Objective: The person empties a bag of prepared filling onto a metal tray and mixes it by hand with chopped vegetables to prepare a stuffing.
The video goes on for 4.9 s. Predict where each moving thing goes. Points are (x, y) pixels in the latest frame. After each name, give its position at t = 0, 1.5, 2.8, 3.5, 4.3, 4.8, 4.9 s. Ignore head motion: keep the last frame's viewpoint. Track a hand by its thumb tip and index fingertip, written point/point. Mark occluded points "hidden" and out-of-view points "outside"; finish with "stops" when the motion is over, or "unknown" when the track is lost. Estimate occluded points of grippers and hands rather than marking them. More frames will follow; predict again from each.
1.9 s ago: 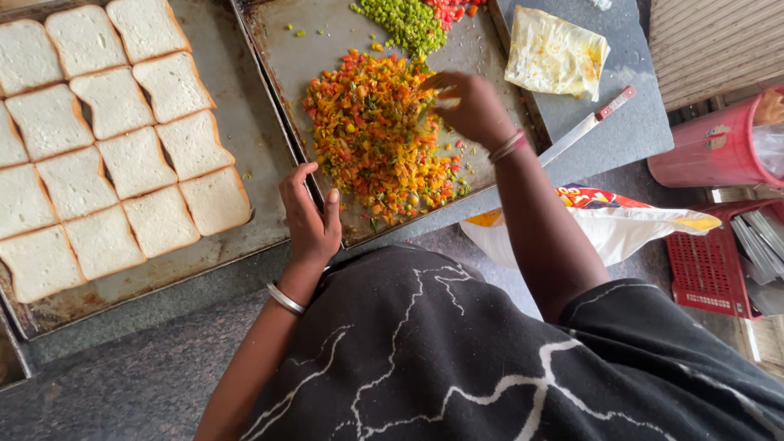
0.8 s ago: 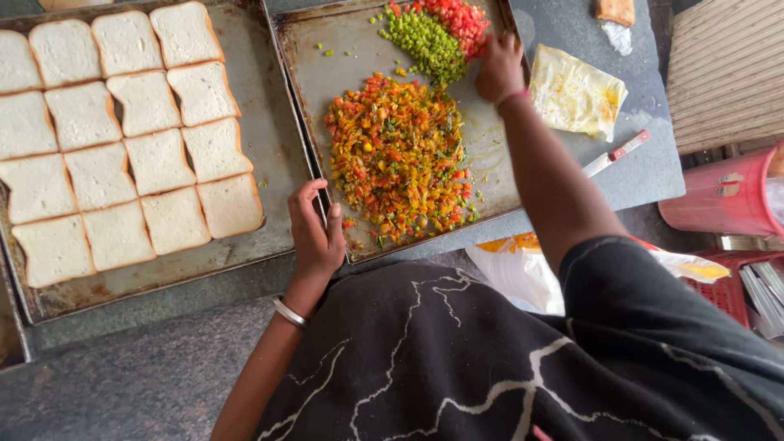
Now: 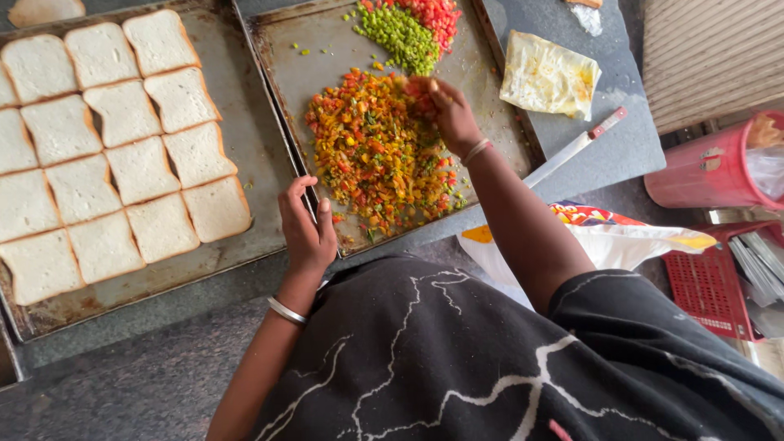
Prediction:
pile of chopped green vegetables: (402, 37) (413, 21) (448, 10) (440, 14) stops
left hand: (327, 198)/(309, 177) (335, 205)/(318, 184) (337, 201)/(318, 180) (344, 204)/(324, 182) (336, 197)/(322, 176) stops
right hand: (435, 81)/(420, 78) (346, 36)/(336, 17) (420, 48)/(406, 40) (354, 28)/(337, 17) (381, 175)/(368, 156) (393, 80)/(380, 71) (385, 71)/(363, 79)

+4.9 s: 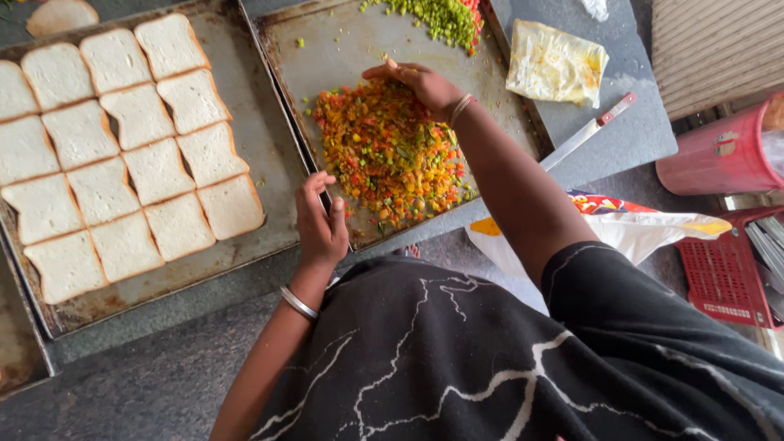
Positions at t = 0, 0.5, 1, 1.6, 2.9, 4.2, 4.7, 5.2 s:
orange vegetable filling mixture: (387, 149) (381, 147) (388, 145) (396, 119) (386, 131) (374, 129) (382, 137) (382, 145)
left hand: (340, 198)/(324, 174) (344, 197)/(329, 173) (346, 195)/(332, 173) (329, 197)/(318, 168) (328, 187)/(320, 166) (328, 189)/(318, 169) (336, 190)/(325, 169) (340, 189)/(328, 168)
right hand: (388, 66)/(367, 74) (378, 173)/(365, 138) (398, 109)/(396, 92) (335, 177)/(326, 143) (444, 201)/(415, 136) (405, 102)/(405, 90) (357, 62)/(355, 28) (372, 84)/(369, 74)

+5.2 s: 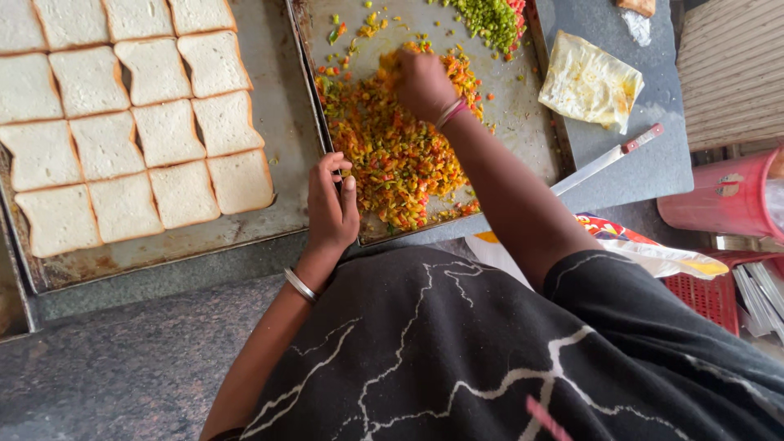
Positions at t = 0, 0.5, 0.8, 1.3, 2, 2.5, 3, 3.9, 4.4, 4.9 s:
orange vegetable filling mixture: (394, 137) (405, 126) (397, 125) (397, 129) (389, 139) (404, 133) (413, 125) (406, 121) (403, 124) (403, 127)
left hand: (350, 175)/(339, 151) (349, 173)/(340, 151) (349, 172)/(340, 149) (350, 174)/(339, 152) (348, 174)/(336, 150) (325, 179)/(321, 168) (320, 176)/(318, 168) (316, 176)/(318, 162) stops
right hand: (394, 73)/(392, 63) (426, 39)/(429, 13) (414, 100)/(408, 84) (475, 83)/(501, 60) (339, 39)/(318, 21) (345, 150)/(333, 130) (350, 159)/(336, 143) (361, 236)/(353, 236) (447, 180)/(437, 181) (432, 190)/(452, 172)

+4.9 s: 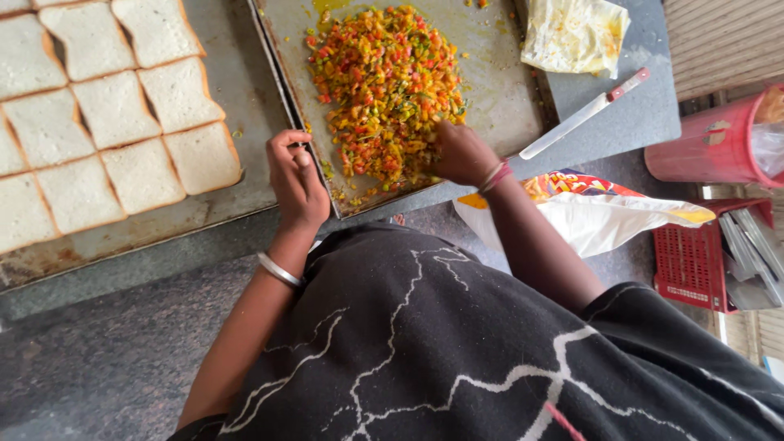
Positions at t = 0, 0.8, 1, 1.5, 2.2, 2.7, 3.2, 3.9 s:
left hand: (302, 151)/(302, 134) (307, 148)/(300, 131) (305, 144)/(299, 130) (307, 143)/(301, 127) stops
right hand: (420, 159)/(440, 139) (392, 116)/(381, 80) (395, 73)/(401, 49) (353, 127)/(347, 93) (397, 6)/outside (353, 139)/(350, 75) (420, 50)/(425, 54) (382, 112)/(376, 93)

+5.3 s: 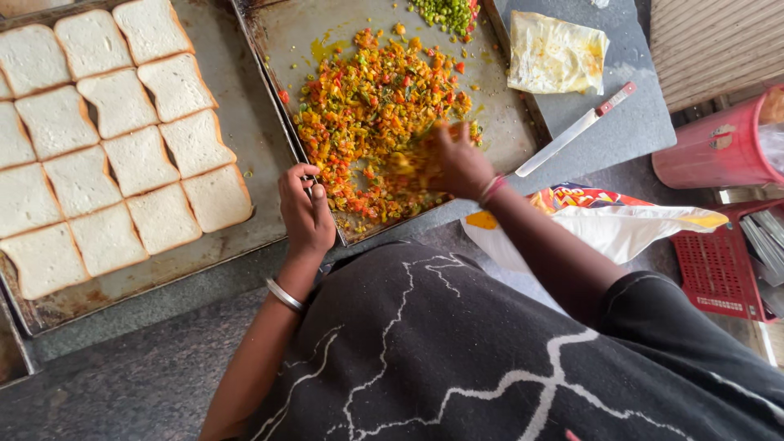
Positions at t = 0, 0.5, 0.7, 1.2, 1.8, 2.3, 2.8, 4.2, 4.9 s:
orange vegetable filling mixture: (385, 123) (373, 120) (374, 118) (371, 127) (377, 115) (370, 126) (375, 125) (382, 139) (384, 128)
left hand: (318, 186)/(311, 168) (319, 182)/(312, 165) (316, 180)/(309, 164) (309, 180)/(306, 167) (315, 169)/(309, 157) (316, 178)/(307, 165) (319, 174)/(310, 164) (316, 173)/(300, 167) (305, 176)/(297, 167)
right hand: (425, 188)/(439, 123) (376, 136)/(376, 91) (388, 153)/(374, 133) (407, 101)/(397, 75) (408, 131)/(415, 111) (453, 79)/(486, 64) (433, 53)/(430, 45) (359, 45)/(352, 38) (355, 205)/(344, 204)

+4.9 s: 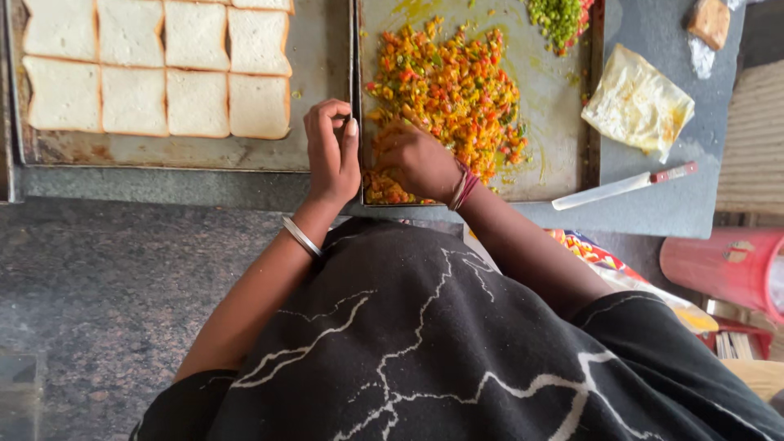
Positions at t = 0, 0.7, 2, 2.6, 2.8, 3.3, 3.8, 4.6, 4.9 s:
orange vegetable filling mixture: (443, 108) (445, 98) (432, 103) (428, 102) (426, 102) (423, 97) (423, 102) (427, 100) (423, 92)
left hand: (352, 123)/(348, 110) (347, 120)/(346, 107) (358, 130)/(356, 116) (360, 129)/(355, 113) (358, 128)/(352, 112) (357, 127)/(352, 113) (358, 125)/(352, 112) (374, 133)/(364, 116) (375, 136)/(367, 118)
right hand: (386, 171)/(375, 166) (391, 197)/(378, 195) (438, 144)/(477, 109) (451, 169)/(484, 119) (444, 133)/(470, 102) (405, 147)/(410, 97) (464, 86)/(477, 41) (472, 60)/(477, 47) (435, 91)/(431, 82)

